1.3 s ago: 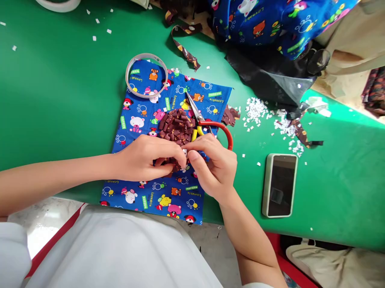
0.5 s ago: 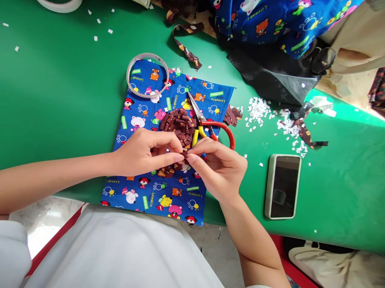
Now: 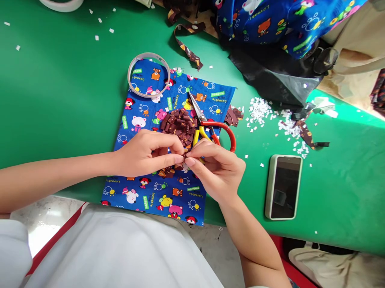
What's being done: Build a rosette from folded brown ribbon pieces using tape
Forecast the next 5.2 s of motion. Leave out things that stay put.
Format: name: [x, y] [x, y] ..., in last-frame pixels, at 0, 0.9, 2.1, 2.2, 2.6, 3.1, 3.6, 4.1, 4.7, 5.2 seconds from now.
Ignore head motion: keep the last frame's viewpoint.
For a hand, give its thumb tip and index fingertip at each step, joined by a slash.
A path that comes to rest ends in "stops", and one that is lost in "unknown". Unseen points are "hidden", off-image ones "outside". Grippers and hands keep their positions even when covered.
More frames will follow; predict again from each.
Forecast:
thin white tape roll: [149, 75] [149, 75] [149, 75] [149, 75] [151, 74] [162, 67] [172, 81] [176, 87] [180, 92] [181, 93]
scissors with red and yellow handles: [203, 124] [203, 124] [203, 124] [203, 124] [203, 124] [205, 124] [206, 132] [201, 137] [199, 137] [197, 136]
brown patterned ribbon piece: [185, 155] [184, 155] [174, 155] [175, 155] hidden hidden hidden hidden hidden hidden
left hand: [182, 159]/[178, 163] [181, 157]/[175, 161] [172, 138]/[175, 141] [172, 135]/[174, 139] [150, 97]/[149, 83] [155, 93]/[153, 88] [162, 106]/[169, 90] [164, 109]/[170, 97] [167, 112]/[172, 96] [167, 116]/[174, 106]
right hand: [185, 159]/[185, 161] [176, 163]/[183, 162] [177, 157]/[178, 161] [178, 156]/[178, 161] [203, 143]/[204, 145] [207, 143]/[218, 129] [209, 145]/[214, 137] [194, 149]/[209, 144] [193, 145]/[207, 140] [193, 144]/[206, 139]

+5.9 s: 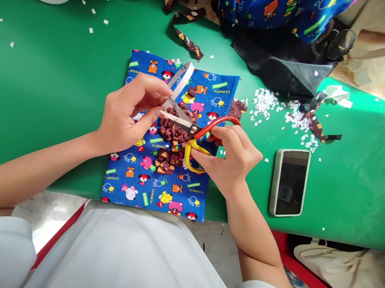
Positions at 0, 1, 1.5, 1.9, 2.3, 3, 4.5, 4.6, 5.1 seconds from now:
left hand: [164, 112]/[168, 95] [162, 107]/[166, 95] [163, 112]/[168, 97] [163, 110]/[168, 97] [162, 111]/[169, 101] [162, 111]/[169, 102] [160, 114]/[167, 108] stops
right hand: [192, 139]/[203, 135] [193, 139]/[206, 136] [193, 139]/[203, 137] [194, 140]/[202, 141] stops

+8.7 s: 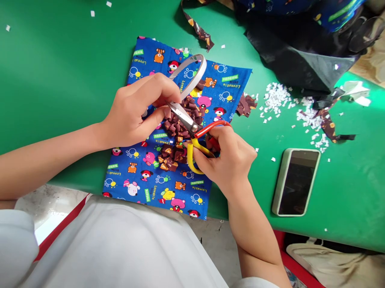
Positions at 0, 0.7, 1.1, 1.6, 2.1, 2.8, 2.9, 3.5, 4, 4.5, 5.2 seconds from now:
thin white tape roll: [186, 78] [186, 79] [185, 78] [185, 78] [178, 77] [163, 81] stops
scissors with red and yellow handles: [195, 129] [196, 129] [196, 129] [197, 128] [201, 127] [190, 131] [190, 130] [229, 110] [221, 110] stops
left hand: [166, 107]/[174, 104] [166, 108]/[176, 101] [166, 108]/[174, 100] [165, 108]/[175, 98] [162, 102]/[170, 76] [167, 107]/[165, 109] [167, 107]/[165, 109] [174, 127]/[178, 118] [174, 153]/[185, 148] [180, 144]/[177, 144] [189, 147]/[184, 136]
right hand: [192, 142]/[203, 138] [192, 142]/[203, 137] [193, 141]/[203, 138] [195, 141]/[203, 141] [201, 140]/[207, 146] [196, 137]/[204, 145] [196, 137]/[204, 144] [216, 127]/[230, 128] [216, 124]/[228, 122] [254, 106]/[257, 109] [248, 112]/[252, 119]

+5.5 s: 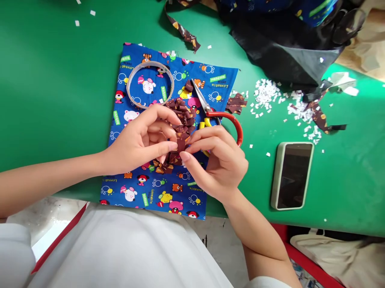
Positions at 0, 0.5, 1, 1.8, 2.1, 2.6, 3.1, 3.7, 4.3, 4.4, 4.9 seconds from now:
brown patterned ribbon piece: [182, 142] [181, 143] [180, 147] [178, 146] [178, 149] [178, 151] stops
left hand: [180, 148]/[176, 127] [175, 150]/[174, 135] [178, 148]/[175, 148] [174, 149]/[172, 151] [174, 154]/[176, 146] [174, 150]/[174, 152] [173, 151]/[173, 153] [173, 152]/[174, 155] stops
right hand: [181, 153]/[187, 156] [181, 148]/[186, 152] [182, 147]/[184, 153] [178, 150]/[178, 156] [181, 148]/[180, 156] [180, 149]/[181, 158] [179, 149]/[179, 158] [178, 151]/[179, 159] stops

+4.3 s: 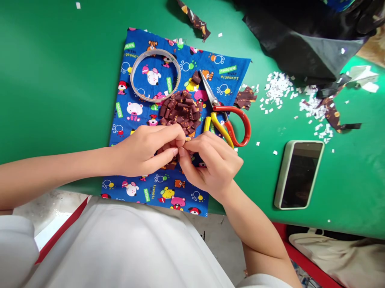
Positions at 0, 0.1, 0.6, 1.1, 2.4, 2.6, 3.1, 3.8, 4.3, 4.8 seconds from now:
left hand: [173, 149]/[176, 152] [173, 149]/[176, 152] [176, 149]/[176, 152] [176, 149]/[176, 152] [175, 151]/[176, 153] [176, 151]/[177, 153] [176, 151]/[175, 154] [176, 150]/[176, 157] [173, 151]/[173, 160] [173, 152]/[173, 160]
right hand: [180, 147]/[182, 157] [181, 148]/[183, 157] [181, 148]/[183, 157] [183, 148]/[182, 157] [182, 149]/[182, 157] [183, 149]/[181, 158] [184, 149]/[182, 158] [182, 150]/[181, 160] [180, 153]/[181, 167] [181, 153]/[182, 167]

